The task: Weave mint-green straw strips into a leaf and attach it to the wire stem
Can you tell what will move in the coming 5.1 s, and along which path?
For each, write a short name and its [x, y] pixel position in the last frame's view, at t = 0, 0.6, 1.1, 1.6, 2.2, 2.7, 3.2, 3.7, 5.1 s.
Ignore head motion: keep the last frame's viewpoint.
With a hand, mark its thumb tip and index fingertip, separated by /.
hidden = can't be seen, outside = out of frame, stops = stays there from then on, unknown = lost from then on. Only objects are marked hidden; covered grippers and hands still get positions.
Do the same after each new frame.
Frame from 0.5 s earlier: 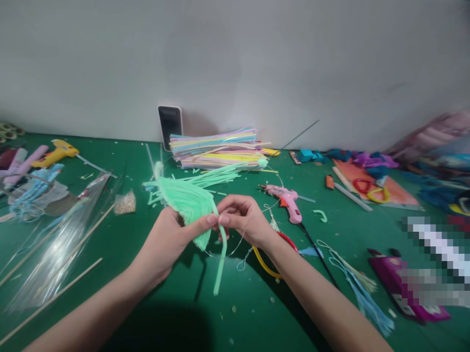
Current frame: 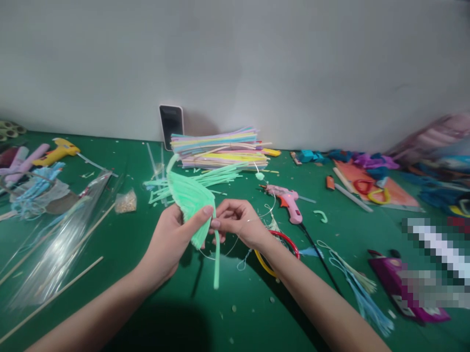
mint-green woven leaf on wire stem: [191, 201] [187, 201] [186, 200] [185, 201] [183, 200] [182, 199] [178, 196] [176, 197] [161, 202]
left hand: [214, 208]/[210, 217] [206, 204]/[203, 210] [204, 204]/[198, 212] [202, 202]/[197, 207] [201, 201]/[197, 207] [198, 197]/[193, 208] [198, 196]/[203, 209] [206, 203]/[210, 201] [204, 201]/[198, 201]
right hand: [212, 228]/[216, 219] [202, 238]/[207, 227] [199, 238]/[203, 233] [197, 237]/[199, 237] [194, 240]/[197, 237] [195, 242]/[195, 239] [194, 247]/[198, 239] [202, 228]/[206, 219] [211, 225]/[213, 214]

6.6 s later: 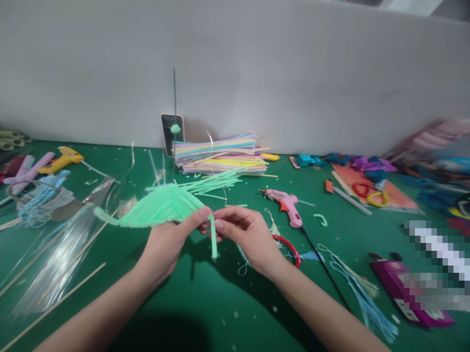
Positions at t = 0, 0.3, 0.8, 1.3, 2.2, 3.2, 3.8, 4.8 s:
mint-green woven leaf on wire stem: [166, 207] [172, 207] [169, 212] [166, 214] [170, 210] [172, 210] [172, 208] [183, 227]
right hand: [214, 224]/[211, 218] [214, 225]/[216, 220] [215, 224]/[214, 221] [215, 224]/[215, 221] [210, 227]/[211, 214] [211, 224]/[212, 219] [211, 227]/[216, 228] [220, 209]/[215, 203]

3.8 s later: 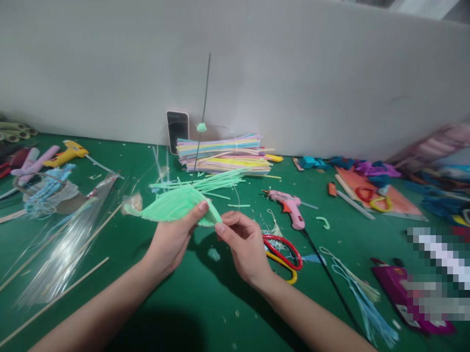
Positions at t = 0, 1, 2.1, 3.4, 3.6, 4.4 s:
mint-green woven leaf on wire stem: [178, 205] [188, 224] [186, 243] [184, 259] [189, 251] [189, 246]
left hand: [207, 202]/[201, 198] [198, 198]/[198, 202] [204, 245]/[208, 231] [217, 249]/[209, 251] [217, 241]/[212, 240] [213, 224]/[211, 226]
right hand: [216, 225]/[221, 227] [225, 207]/[219, 202] [223, 222]/[215, 211] [210, 228]/[214, 234] [216, 220]/[219, 229] [215, 224]/[217, 226]

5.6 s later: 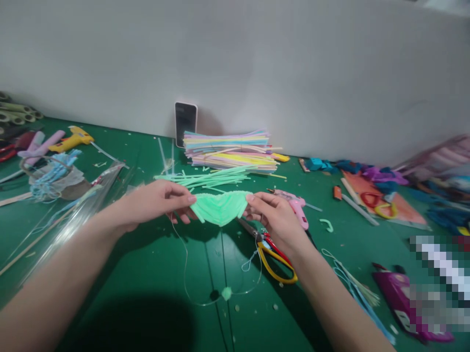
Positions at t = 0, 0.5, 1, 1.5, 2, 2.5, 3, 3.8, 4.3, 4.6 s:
mint-green woven leaf on wire stem: [220, 207] [219, 208] [215, 211] [210, 217] [212, 227] [228, 205] [253, 224] [232, 217] stops
left hand: [196, 205]/[193, 212] [199, 199]/[189, 209] [204, 215]/[205, 213] [208, 216]/[205, 217] [211, 222]/[207, 223] [187, 167]/[212, 196] [220, 207]/[220, 216] [228, 214]/[221, 208] [226, 203]/[224, 218] [231, 217]/[221, 221]
right hand: [245, 197]/[246, 204] [244, 199]/[246, 206] [236, 206]/[241, 212] [227, 212]/[226, 212] [227, 216]/[222, 214] [246, 200]/[239, 196] [252, 190]/[239, 182] [239, 201]/[235, 199] [237, 206]/[233, 205] [239, 203]/[237, 205]

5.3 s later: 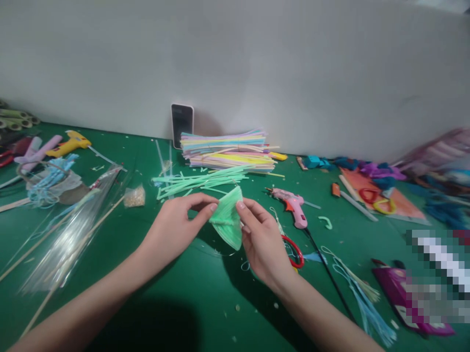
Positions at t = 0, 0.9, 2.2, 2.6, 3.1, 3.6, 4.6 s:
mint-green woven leaf on wire stem: [228, 218] [228, 221] [232, 220] [221, 193] [151, 125] [232, 184] [212, 166]
left hand: [220, 206]/[222, 207] [222, 210]/[220, 221] [209, 213]/[216, 206] [194, 194]/[201, 190] [161, 159]/[167, 162] [195, 185]/[203, 191] [199, 188]/[202, 194]
right hand: [237, 202]/[235, 201] [235, 203]/[234, 205] [247, 197]/[250, 204] [262, 184]/[252, 190] [252, 189]/[245, 189] [258, 188]/[253, 191] [282, 255]/[272, 231]

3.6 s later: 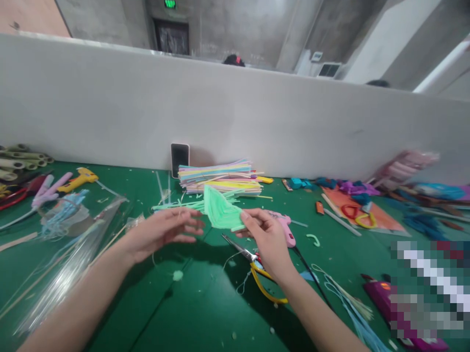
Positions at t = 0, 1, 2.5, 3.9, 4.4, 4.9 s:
mint-green woven leaf on wire stem: [222, 210] [205, 196] [205, 208] [204, 211] [208, 214] [207, 215]
single mint-green fuzzy strip: [209, 216] [209, 215] [219, 239] [218, 264] [220, 269] [220, 271]
left hand: [191, 213]/[199, 218] [195, 215]/[198, 220] [206, 220]/[198, 238] [213, 231]/[203, 235] [215, 235]/[210, 238] [215, 237]/[212, 238]
right hand: [242, 213]/[239, 215] [275, 276]/[264, 252] [273, 226]/[277, 223] [266, 233]/[268, 235] [268, 235]/[275, 241] [271, 234]/[277, 240]

